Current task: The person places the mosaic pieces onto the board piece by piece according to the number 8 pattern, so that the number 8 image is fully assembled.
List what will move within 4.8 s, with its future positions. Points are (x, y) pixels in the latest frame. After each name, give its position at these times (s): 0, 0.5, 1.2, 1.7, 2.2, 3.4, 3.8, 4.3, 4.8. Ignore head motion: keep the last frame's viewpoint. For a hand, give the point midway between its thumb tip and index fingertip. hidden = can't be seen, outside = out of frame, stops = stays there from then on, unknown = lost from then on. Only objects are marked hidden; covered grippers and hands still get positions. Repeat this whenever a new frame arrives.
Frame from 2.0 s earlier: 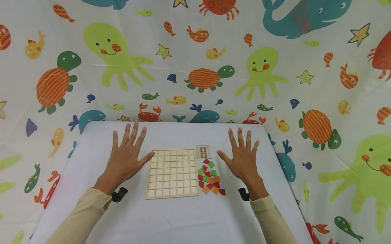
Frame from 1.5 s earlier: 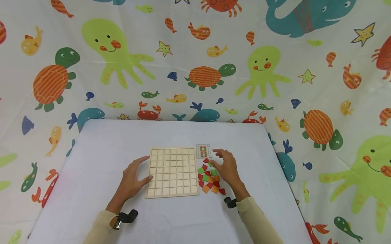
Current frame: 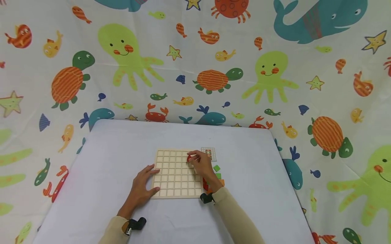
red quarter-circle tile: (189, 159) (175, 159) stops
orange square tile: (222, 182) (222, 182) (222, 182) (222, 182) hidden (219, 178) (200, 168) (183, 161) (179, 159)
right hand: (185, 157) (170, 158) (171, 160) (192, 163) (217, 170) (216, 176) (197, 168) (180, 161) (175, 159)

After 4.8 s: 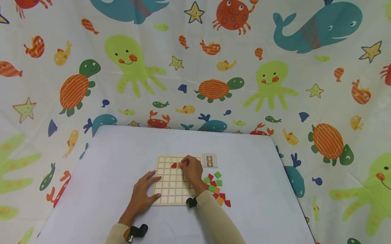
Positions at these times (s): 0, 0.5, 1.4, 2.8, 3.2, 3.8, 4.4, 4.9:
red quarter-circle tile: (211, 177) (211, 177) (211, 176) (205, 176) (195, 171) (188, 165) stops
right hand: (176, 164) (177, 166) (207, 176) (201, 176) (191, 171) (184, 165) (183, 165) (195, 169)

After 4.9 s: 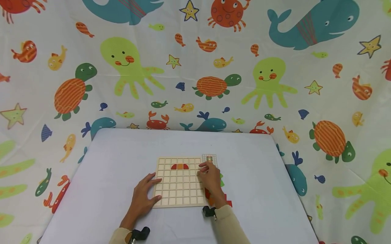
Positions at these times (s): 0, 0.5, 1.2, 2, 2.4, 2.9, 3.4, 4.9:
green square tile: (219, 176) (219, 176) (217, 174) (187, 173) (175, 174) stops
green square tile: (209, 181) (209, 181) (209, 181) (209, 181) (209, 181) (209, 181) (209, 181) (202, 177)
right hand: (195, 170) (218, 174) (214, 175) (184, 172) (172, 174) (170, 173) (176, 176) (199, 177)

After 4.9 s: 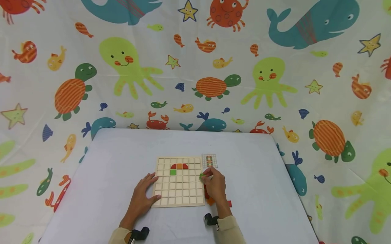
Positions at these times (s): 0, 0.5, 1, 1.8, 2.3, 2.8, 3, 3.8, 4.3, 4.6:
green square tile: (202, 176) (186, 172) stops
red quarter-circle tile: (216, 187) (216, 187) (216, 187) (216, 187) (216, 187) (216, 186) (215, 185) (213, 184) (209, 182) (199, 178)
right hand: (198, 176) (183, 171) (182, 171) (201, 180) (214, 184) (213, 185) (212, 186) (208, 185) (204, 182) (195, 178)

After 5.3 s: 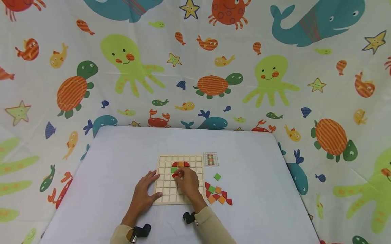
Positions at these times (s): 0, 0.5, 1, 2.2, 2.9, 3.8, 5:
orange square tile: (218, 190) (218, 190) (218, 190) (219, 195) (221, 198) (192, 181) (180, 176)
right hand: (171, 176) (169, 177) (179, 180) (210, 197) (217, 199) (189, 181) (185, 178)

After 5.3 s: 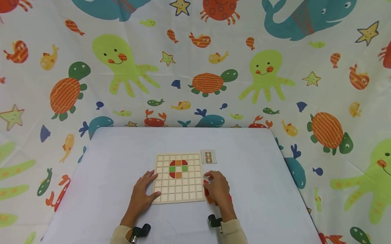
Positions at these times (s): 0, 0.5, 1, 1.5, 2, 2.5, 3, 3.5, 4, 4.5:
red quarter-circle tile: (206, 182) (206, 181) (195, 175) (188, 173) (178, 175) (171, 177) (175, 175) (187, 171) (185, 174) (185, 174)
right hand: (199, 181) (201, 181) (193, 176) (186, 175) (184, 175) (169, 179) (169, 177) (183, 170) (181, 173) (193, 176)

